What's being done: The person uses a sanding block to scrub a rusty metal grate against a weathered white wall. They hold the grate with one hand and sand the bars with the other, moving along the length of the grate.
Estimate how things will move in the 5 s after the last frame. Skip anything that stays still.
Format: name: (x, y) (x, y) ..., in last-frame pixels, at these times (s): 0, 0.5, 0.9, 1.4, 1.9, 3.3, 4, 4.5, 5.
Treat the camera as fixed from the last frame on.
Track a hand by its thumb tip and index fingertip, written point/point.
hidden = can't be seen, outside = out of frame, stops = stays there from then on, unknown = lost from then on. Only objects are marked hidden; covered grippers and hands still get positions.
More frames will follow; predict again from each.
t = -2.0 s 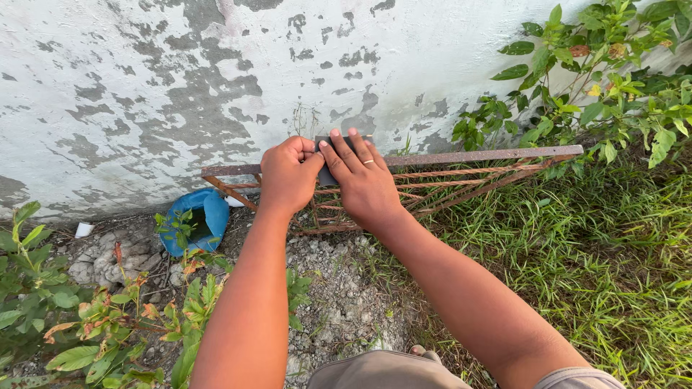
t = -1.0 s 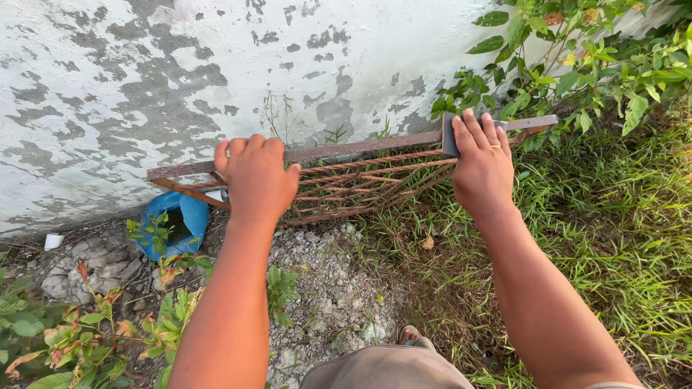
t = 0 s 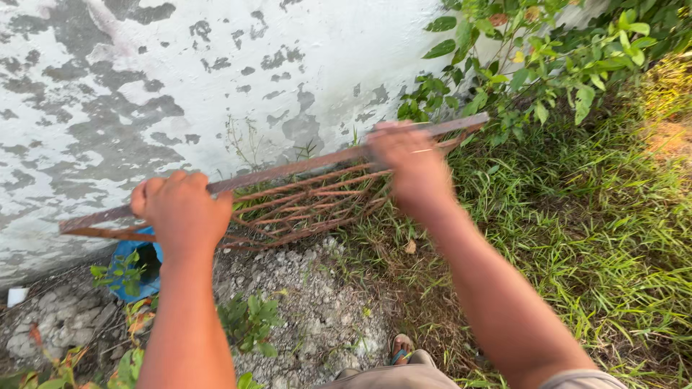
rusty metal grate: (301, 194) (306, 198) (338, 192) (353, 186) (338, 180) (361, 176) (354, 175) (341, 177) (350, 180)
folded dark sandpaper: (387, 146) (352, 157) (375, 154) (396, 149) (389, 145) (424, 151) (539, 133) (371, 172) (373, 155)
left hand: (225, 195)/(204, 191) (256, 180)/(214, 161) (334, 162)/(319, 158) (347, 154)/(331, 160) (330, 152)/(317, 159) (349, 159)/(337, 164) (342, 160)/(326, 166) (339, 164)/(327, 167) (350, 171)/(336, 143)
right hand: (409, 158)/(375, 132) (364, 178)/(341, 142) (391, 167)/(364, 143) (406, 164)/(385, 137) (403, 163)/(379, 137) (453, 149)/(418, 130) (559, 134)/(545, 111) (389, 185)/(365, 159) (382, 176)/(362, 149)

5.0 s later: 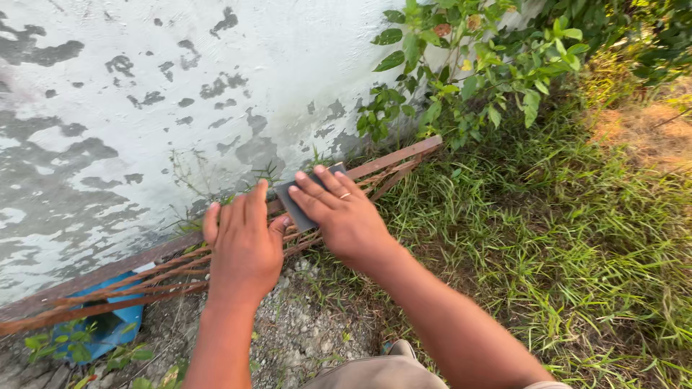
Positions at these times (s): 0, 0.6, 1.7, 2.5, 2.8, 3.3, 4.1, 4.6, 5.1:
rusty metal grate: (285, 230) (230, 251) (231, 225) (258, 194) (287, 183) (282, 181) (281, 175) (251, 209) (247, 180)
folded dark sandpaper: (311, 196) (247, 216) (252, 185) (207, 170) (196, 170) (212, 162) (204, 152) (314, 158) (341, 115)
left hand: (284, 221)/(266, 191) (105, 286)/(65, 303) (100, 253)/(46, 235) (118, 213)/outside (93, 227)/(105, 225) (92, 209)/(112, 212) (98, 190)/(112, 194) (60, 212)/(70, 211) (112, 178)/(69, 149)
right hand: (324, 217)/(298, 191) (257, 236)/(219, 209) (250, 197)/(216, 165) (220, 191)/(186, 163) (203, 187)/(160, 156) (220, 168)/(177, 148) (211, 164)/(170, 126) (318, 160)/(295, 124) (343, 128)/(328, 93)

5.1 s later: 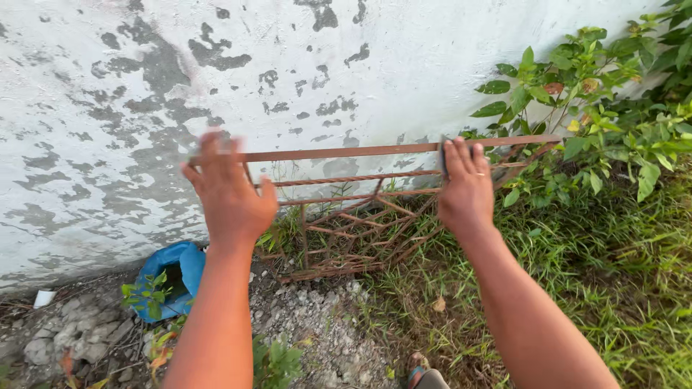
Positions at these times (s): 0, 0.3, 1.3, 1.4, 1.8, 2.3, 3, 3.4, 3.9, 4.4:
rusty metal grate: (368, 202) (362, 192) (329, 167) (329, 162) (325, 146) (334, 140) (318, 152) (330, 164) (345, 185) (337, 202)
folded dark sandpaper: (456, 159) (472, 153) (410, 128) (389, 130) (353, 126) (303, 138) (386, 119) (451, 127) (486, 141) (516, 182)
left hand: (261, 175)/(240, 145) (275, 149)/(260, 146) (221, 130)/(214, 131) (231, 126)/(223, 129) (234, 111)/(229, 109) (222, 105)/(217, 109) (213, 117)/(208, 116) (196, 132)/(192, 129) (195, 158)/(187, 157) (163, 180)/(162, 183)
right hand: (455, 171)/(449, 137) (472, 152)/(468, 136) (411, 130)/(411, 120) (386, 133)/(390, 123) (353, 123)/(353, 112) (303, 141)/(303, 125) (381, 118)/(383, 112) (453, 127)/(457, 117) (482, 143)/(480, 133) (521, 190)/(524, 171)

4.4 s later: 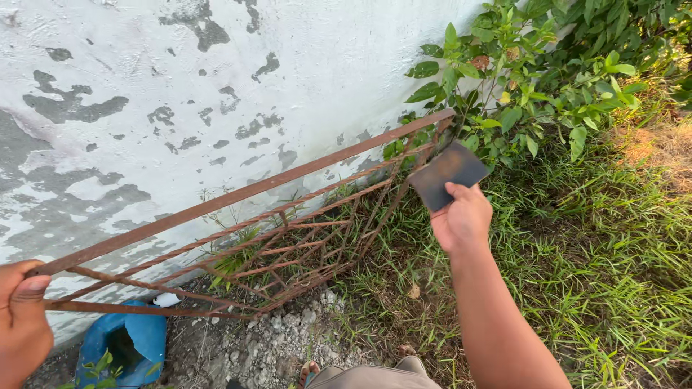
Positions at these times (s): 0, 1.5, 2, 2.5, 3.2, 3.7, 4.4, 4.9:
rusty metal grate: (276, 232) (308, 233) (297, 226) (303, 208) (284, 205) (292, 199) (320, 202) (328, 206)
folded dark sandpaper: (448, 176) (443, 164) (442, 167) (281, 224) (319, 181) (368, 163) (390, 173) (353, 201)
left hand: (43, 280)/(46, 281) (311, 202)/(304, 194) (297, 189)/(293, 171) (288, 170)/(294, 152) (286, 158)/(288, 145) (283, 166)/(288, 149) (296, 183)/(304, 164) (303, 184)/(308, 164)
right hand: (454, 184)/(453, 162) (458, 150)/(446, 150) (447, 164)/(442, 151) (288, 239)/(263, 227) (330, 194)/(309, 178) (358, 175)/(338, 160) (377, 190)/(369, 172) (365, 201)/(351, 190)

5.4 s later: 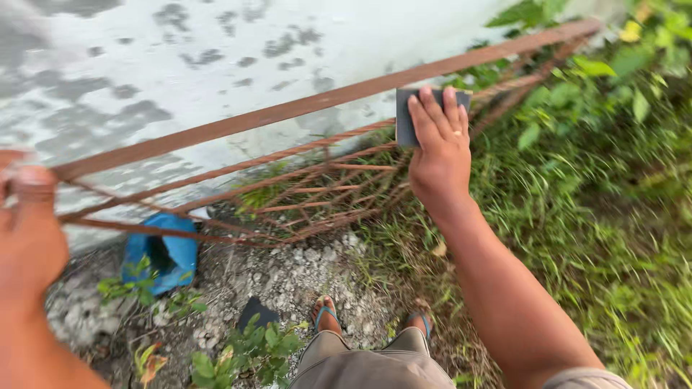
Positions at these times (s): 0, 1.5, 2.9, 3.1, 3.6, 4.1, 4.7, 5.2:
rusty metal grate: (319, 170) (176, 172) (257, 149) (247, 142) (244, 124) (301, 146) (295, 163) (305, 171)
folded dark sandpaper: (428, 117) (250, 208) (361, 137) (363, 132) (373, 99) (368, 104) (333, 130) (360, 136)
left hand: (64, 173)/(59, 175) (144, 189)/(76, 207) (150, 122)/(89, 143) (149, 119)/(92, 141) (139, 93)/(80, 118) (106, 152)/(61, 164) (88, 166)/(61, 191) (99, 185)/(71, 207)
right hand: (424, 137)/(407, 104) (292, 217)/(276, 211) (383, 153)/(346, 134) (368, 130)/(349, 106) (384, 115)/(359, 80) (361, 119)/(341, 90) (349, 134)/(326, 112) (371, 147)/(353, 125)

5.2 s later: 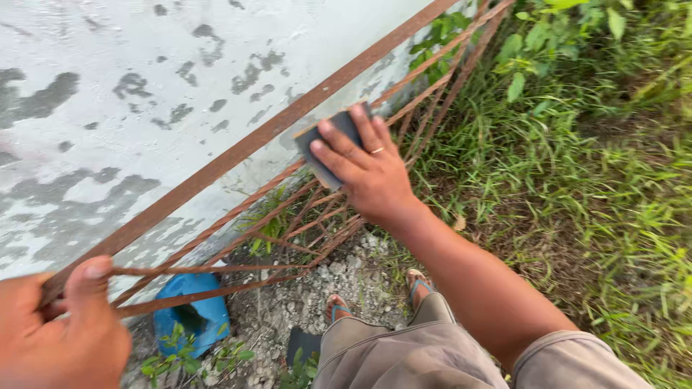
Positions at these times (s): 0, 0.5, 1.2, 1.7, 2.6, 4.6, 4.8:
rusty metal grate: (297, 194) (305, 195) (303, 196) (295, 195) (305, 191) hidden (333, 172)
folded dark sandpaper: (337, 145) (436, 125) (431, 143) (419, 149) (401, 172) (434, 84) (417, 85)
left hand: (105, 278)/(85, 307) (107, 293)/(90, 318) (116, 283)/(85, 314) (121, 277)/(81, 312) (120, 287)/(85, 314) unknown
right hand: (352, 152)/(327, 136) (447, 132)/(449, 110) (438, 136)/(431, 126) (413, 152)/(416, 133) (418, 146)/(439, 126) (422, 92)/(434, 77) (407, 104)/(410, 88)

